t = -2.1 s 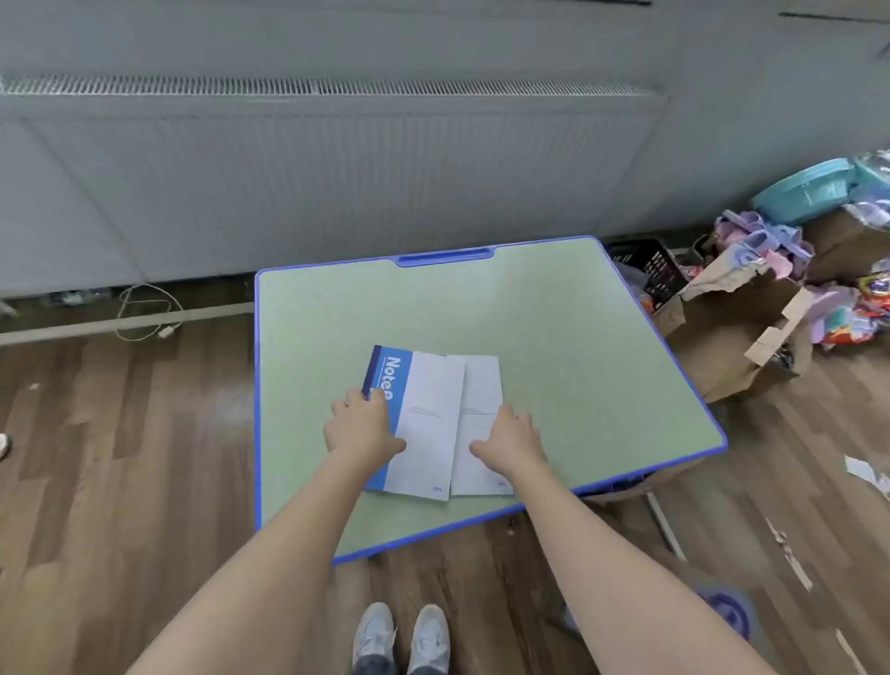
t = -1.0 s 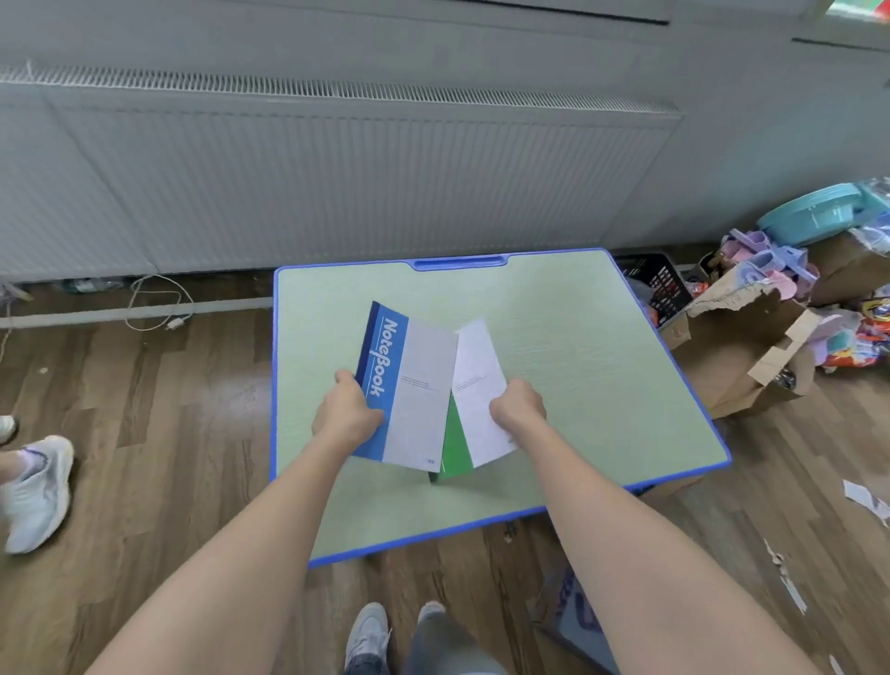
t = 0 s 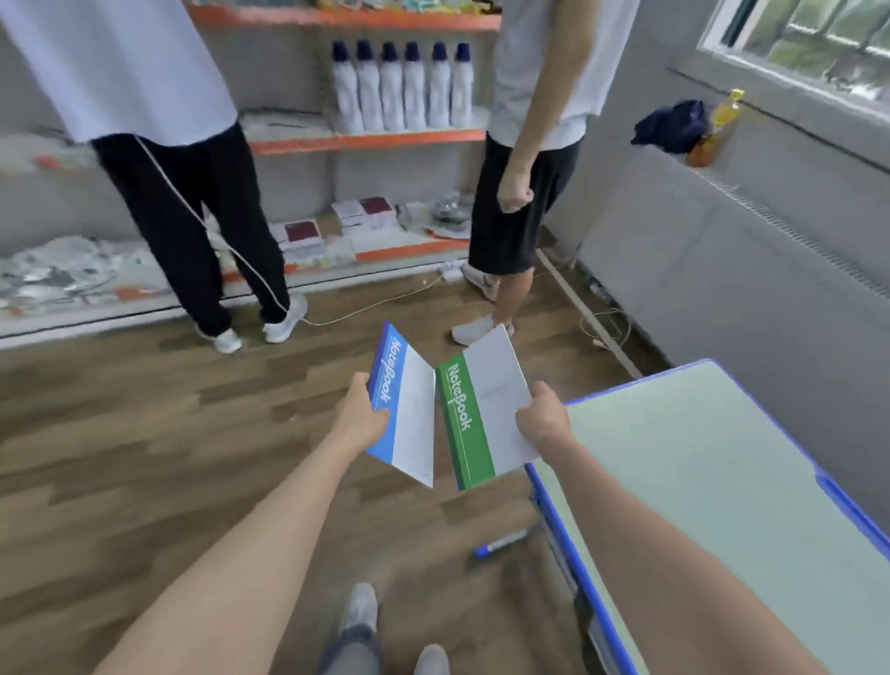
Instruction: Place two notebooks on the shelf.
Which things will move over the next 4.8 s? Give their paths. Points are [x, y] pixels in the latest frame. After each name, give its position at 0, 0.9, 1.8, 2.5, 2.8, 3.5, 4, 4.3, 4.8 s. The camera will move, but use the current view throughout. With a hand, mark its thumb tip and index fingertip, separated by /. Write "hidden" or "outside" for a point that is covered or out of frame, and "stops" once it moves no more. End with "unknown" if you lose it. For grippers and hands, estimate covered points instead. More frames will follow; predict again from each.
blue and white notebook: [405, 404] outside outside outside outside outside outside outside outside
green and white notebook: [487, 406] [54, 398] outside outside outside outside outside outside outside
left hand: [381, 407]/[373, 385] outside outside outside outside outside outside outside outside
right hand: [531, 411]/[522, 402] [73, 374]/[78, 365] outside outside outside outside outside outside outside

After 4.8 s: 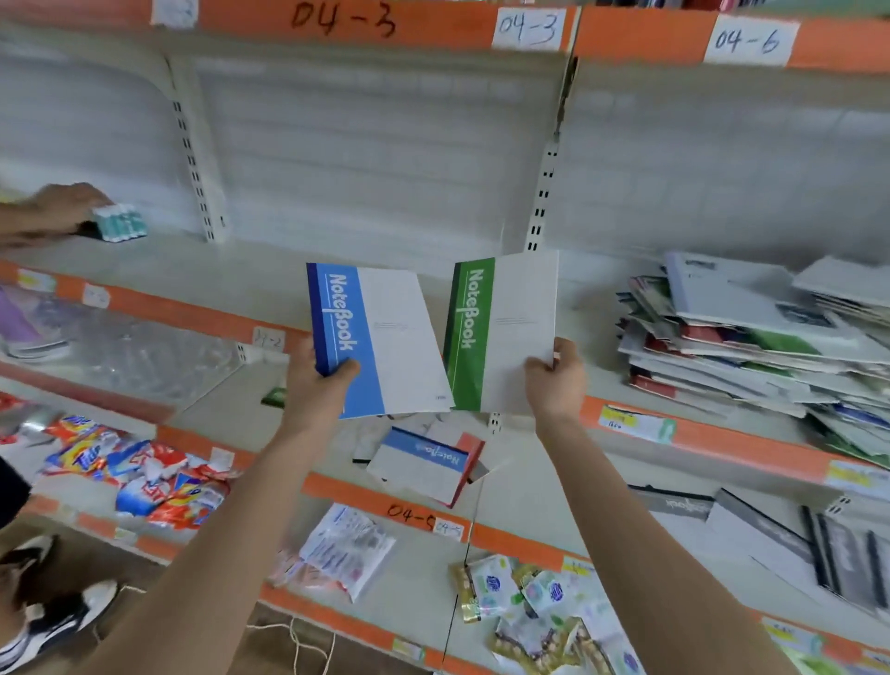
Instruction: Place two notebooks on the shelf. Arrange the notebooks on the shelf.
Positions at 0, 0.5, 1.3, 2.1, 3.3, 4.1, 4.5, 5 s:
blue and white notebook: [377, 340] [443, 297] [446, 321] stops
green and white notebook: [501, 334] [536, 332] [530, 344] stops
large white Time Memory notebook: [751, 296] [751, 296] [751, 296] [751, 296] [614, 302] [423, 314] [369, 323] [359, 324]
left hand: [352, 359]/[342, 340] [429, 310]/[427, 292] [463, 347]/[464, 335] [613, 312]/[619, 293] [589, 307]/[586, 284] [381, 301]/[381, 279] [345, 316]/[347, 312] [383, 339]/[374, 317]
right hand: [539, 364]/[538, 343] [567, 340]/[565, 332] [516, 352]/[526, 349] [659, 303]/[676, 285] [643, 308]/[648, 320] [456, 324]/[448, 315] [400, 318]/[389, 319] [411, 333]/[421, 326]

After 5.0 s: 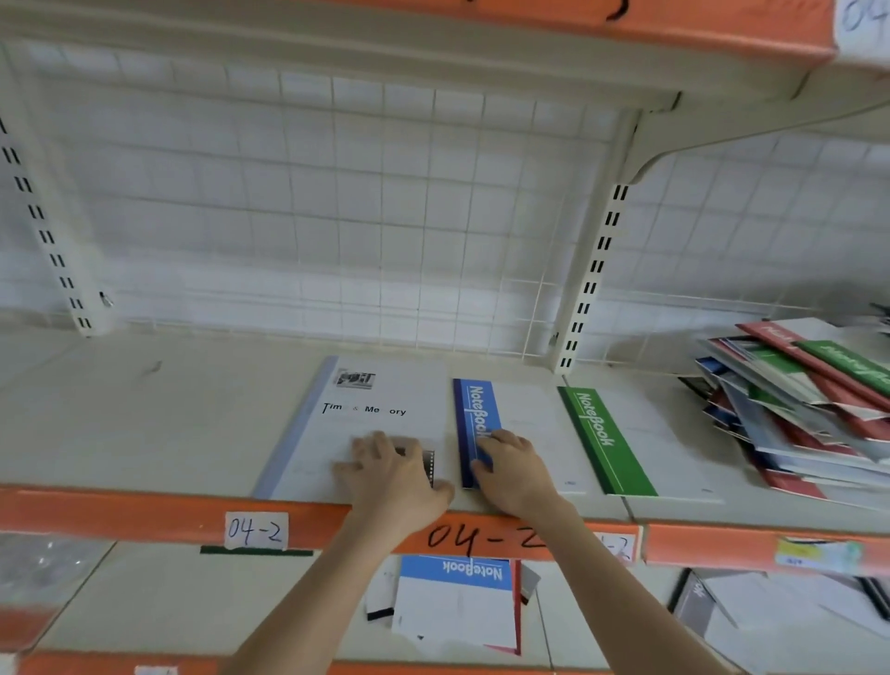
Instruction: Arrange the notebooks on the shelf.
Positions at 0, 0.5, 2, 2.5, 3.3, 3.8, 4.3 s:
large white Time Memory notebook: [362, 429] [337, 413] stops
green and white notebook: [855, 369] [855, 369] [737, 379] [696, 387] [673, 442] [683, 444] [688, 441]
red and white notebook: [793, 345] [793, 345] [793, 345] [876, 359] [719, 399] [730, 400] [735, 451]
green and white notebook: hidden hidden hidden hidden outside outside [796, 408]
left hand: [442, 477]/[409, 436] [502, 432]/[491, 408] [773, 393]/[777, 380] [745, 398]/[736, 372] [745, 399]/[728, 388] [764, 402]/[743, 387] [764, 393]/[777, 398]
right hand: [474, 455]/[475, 435] [570, 453]/[569, 428] outside/[840, 389] outside [876, 395]/[864, 385] outside [869, 425]/[823, 413]

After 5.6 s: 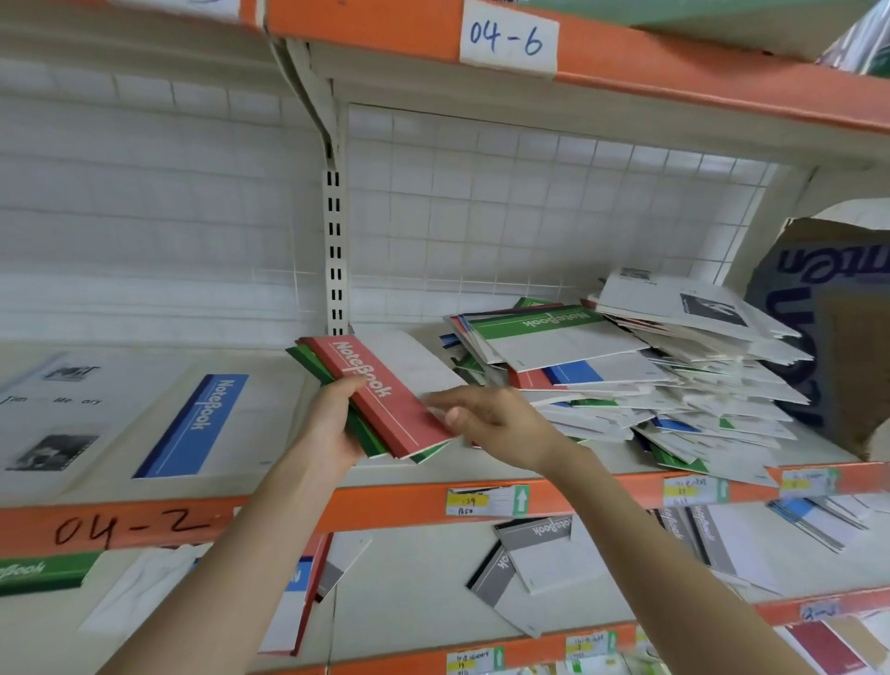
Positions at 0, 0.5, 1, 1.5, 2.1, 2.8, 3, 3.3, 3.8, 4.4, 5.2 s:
blue and white notebook: [229, 425] [229, 425] [229, 425] [229, 425] [229, 425] [229, 425] [229, 425] [229, 425] [229, 425] [297, 420] [305, 433]
green and white notebook: [356, 420] [356, 420] [356, 420] [356, 420] [356, 420] [356, 420] [356, 420] [356, 420] [356, 420] [356, 420] [380, 413]
large white Time Memory notebook: [63, 411] [63, 411] [63, 411] [63, 411] outside outside stops
green and white notebook: [364, 436] [253, 470] [183, 471] [172, 441] [113, 443] outside hidden hidden hidden hidden hidden
red and white notebook: hidden [255, 453] [179, 468] hidden hidden hidden hidden hidden hidden hidden hidden
green and white notebook: [317, 365] [236, 386] [205, 404] [188, 384] [135, 385] [28, 407] outside outside outside [31, 414] [160, 406]
red and white notebook: [389, 390] [311, 411] [264, 406] [214, 390] [136, 390] [33, 408] [91, 411] [46, 419] outside stops
left hand: [376, 378]/[372, 374] [280, 396]/[288, 402] [224, 422]/[229, 406] [129, 392]/[138, 423] outside/[7, 430] [37, 423]/[48, 407] outside outside outside outside [101, 404]/[123, 390]
right hand: [439, 406]/[427, 398] [368, 420]/[383, 431] [337, 428]/[337, 434] [284, 426]/[293, 408] [238, 416]/[241, 401] [195, 426]/[216, 409] [216, 420]/[246, 390] [188, 424]/[201, 425] [153, 418]/[145, 439] [213, 438]/[235, 416] [362, 433]/[374, 412]

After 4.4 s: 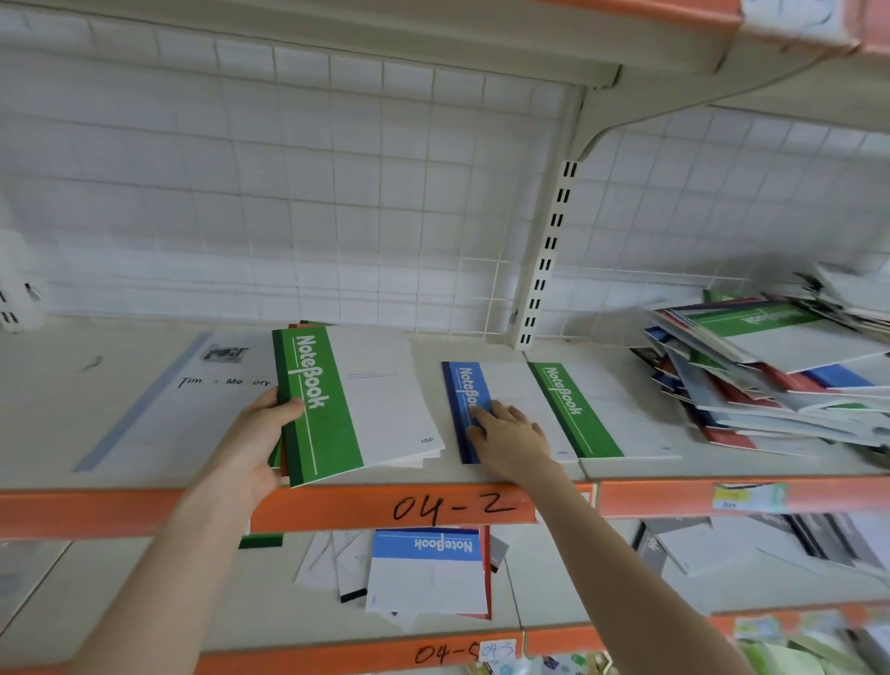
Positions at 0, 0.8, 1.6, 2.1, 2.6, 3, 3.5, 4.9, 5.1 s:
blue and white notebook: [503, 406] [530, 421] [534, 407] [544, 418] stops
green and white notebook: [601, 409] [636, 408] [635, 411] [635, 411] [635, 411] [635, 411] [635, 411] hidden hidden
red and white notebook: hidden hidden hidden hidden hidden hidden hidden [479, 392] [501, 389]
green and white notebook: [356, 401] [446, 396] [341, 398] [253, 420] [238, 425] [292, 412] [417, 404] [628, 408] [633, 411]
red and white notebook: [360, 398] [360, 398] [367, 405] [371, 409] [365, 404] [424, 403] hidden [455, 378] [455, 378]
left hand: [305, 402]/[316, 391] [402, 392]/[412, 379] [294, 399]/[300, 384] [196, 432]/[205, 417] [174, 435]/[186, 405] [235, 421]/[250, 411] [386, 405]/[383, 386] [459, 394]/[460, 373] [481, 401]/[473, 372]
right hand: [469, 425]/[470, 403] [601, 425]/[595, 403] [518, 427]/[515, 405] [359, 449]/[365, 429] [380, 438]/[369, 426] [437, 439]/[423, 429] [459, 412]/[469, 427] [596, 422]/[600, 418] [574, 383]/[592, 408]

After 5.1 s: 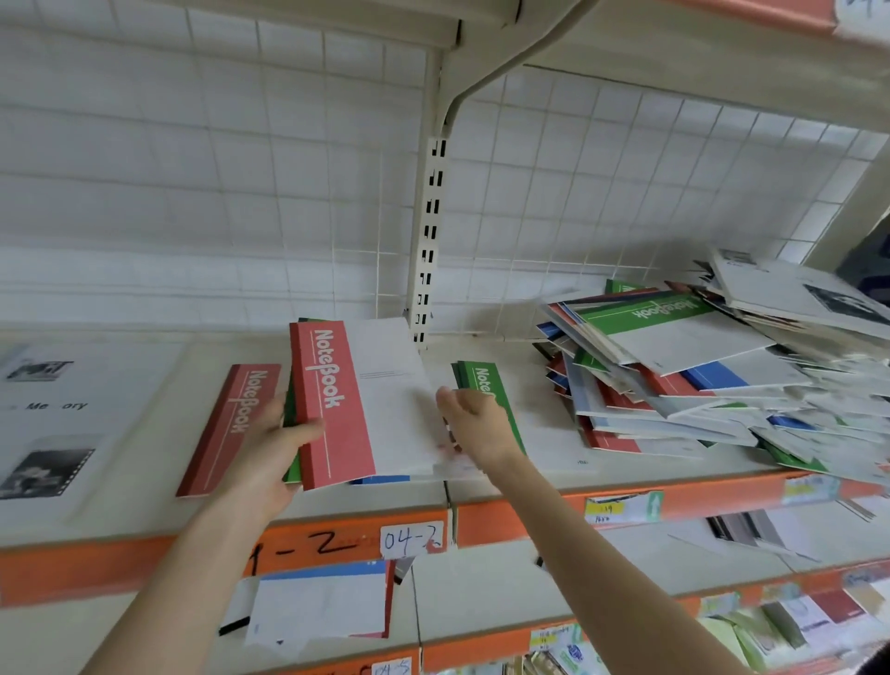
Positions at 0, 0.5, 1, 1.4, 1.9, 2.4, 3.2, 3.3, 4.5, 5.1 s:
green and white notebook: hidden [152, 426] outside [68, 453] [309, 419] [484, 410] [561, 417] [569, 432] stops
red and white notebook: [369, 399] [353, 406] [286, 420] [275, 423] [261, 427] stops
green and white notebook: [674, 328] [674, 328] [674, 328] [674, 328] [674, 328] [674, 328] [667, 328] [665, 331] [496, 360] [501, 360]
gray and white notebook: hidden hidden hidden hidden hidden hidden hidden hidden [672, 327] [624, 325]
left hand: [328, 419]/[323, 385] [160, 446]/[149, 407] outside [138, 469]/[142, 416] [319, 437]/[317, 396] [475, 433]/[452, 396] [519, 403]/[500, 380] [524, 394]/[509, 369] [487, 380]/[490, 357] [468, 351]/[484, 354]
right hand: [439, 393]/[452, 423] [405, 410]/[397, 377] [306, 438]/[321, 431] [267, 421]/[264, 442] [414, 440]/[413, 422] [545, 425]/[542, 398] [619, 351]/[628, 341] [626, 358]/[630, 351] [619, 354]/[622, 348] [645, 351]/[632, 344]

